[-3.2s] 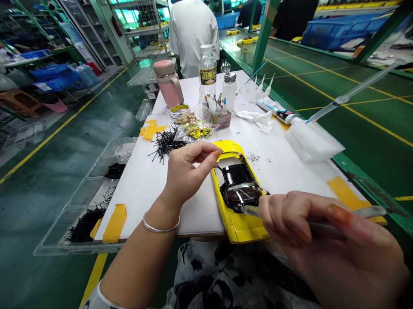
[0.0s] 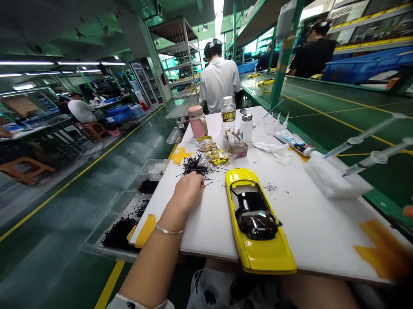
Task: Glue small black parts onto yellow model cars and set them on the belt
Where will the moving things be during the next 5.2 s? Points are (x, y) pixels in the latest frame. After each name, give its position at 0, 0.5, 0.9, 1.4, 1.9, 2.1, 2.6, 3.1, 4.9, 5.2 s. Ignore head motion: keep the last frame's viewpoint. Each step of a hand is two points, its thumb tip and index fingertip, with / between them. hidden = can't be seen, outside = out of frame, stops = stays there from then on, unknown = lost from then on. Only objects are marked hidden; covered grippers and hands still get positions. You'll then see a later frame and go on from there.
glue syringe with purple tip: (376, 158) (376, 158) (376, 158) (376, 158) (376, 158) (376, 158) (376, 158) (376, 158) (366, 151) (364, 156)
left hand: (201, 183)/(202, 186) (266, 292)/(266, 303) (275, 302)/outside (260, 275)/(259, 285) (230, 220)/(224, 204) (234, 221)/(226, 202) (237, 224)/(228, 201) (243, 228)/(237, 193) (238, 220)/(229, 192) (241, 223)/(231, 194)

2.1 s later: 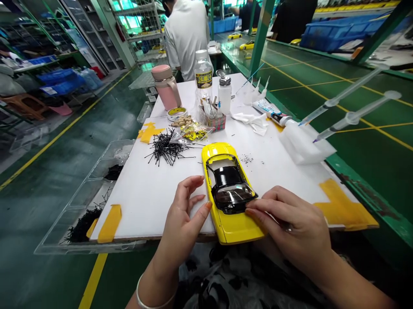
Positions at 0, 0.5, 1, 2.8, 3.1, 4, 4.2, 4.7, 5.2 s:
glue syringe with purple tip: (352, 118) (352, 118) (352, 118) (342, 113) (340, 118) (334, 151) (333, 152) (327, 153) (331, 151)
metal tweezers: hidden hidden hidden (336, 134) (333, 140) (314, 170) (311, 170) (306, 172) (307, 171)
left hand: (210, 200)/(201, 181) (213, 202)/(203, 179) (219, 205)/(213, 170) (214, 198)/(204, 170) (217, 200)/(206, 171) (210, 197)/(206, 183) (208, 197)/(206, 185) (208, 199)/(206, 188) (209, 199)/(205, 189)
right hand: (254, 203)/(247, 207) (254, 205)/(246, 209) (257, 203)/(248, 205) (318, 128)/(322, 139) unknown

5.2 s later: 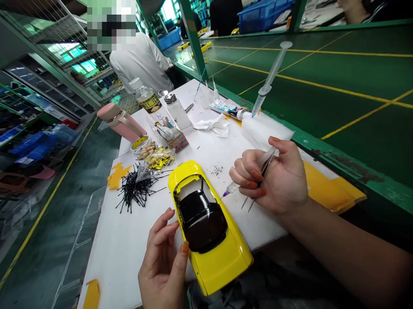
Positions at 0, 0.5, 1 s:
glue syringe with purple tip: (252, 171) (251, 171) (375, 47)
right hand: (264, 138)/(265, 176) (263, 133)/(269, 171) outside/(368, 44)

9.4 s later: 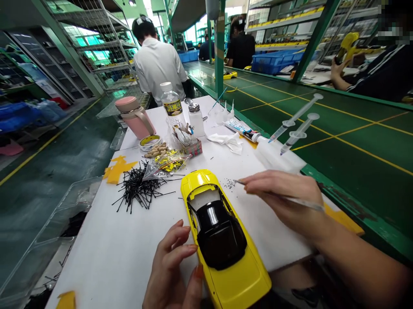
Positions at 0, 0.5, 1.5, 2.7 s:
metal tweezers: (281, 195) (293, 258) (293, 260) (294, 254)
left hand: (195, 260)/(194, 251) (203, 261)/(196, 250) (199, 261)/(194, 250) (194, 262)/(195, 248)
right hand: (253, 189)/(242, 196) (267, 242)/(250, 232) stops

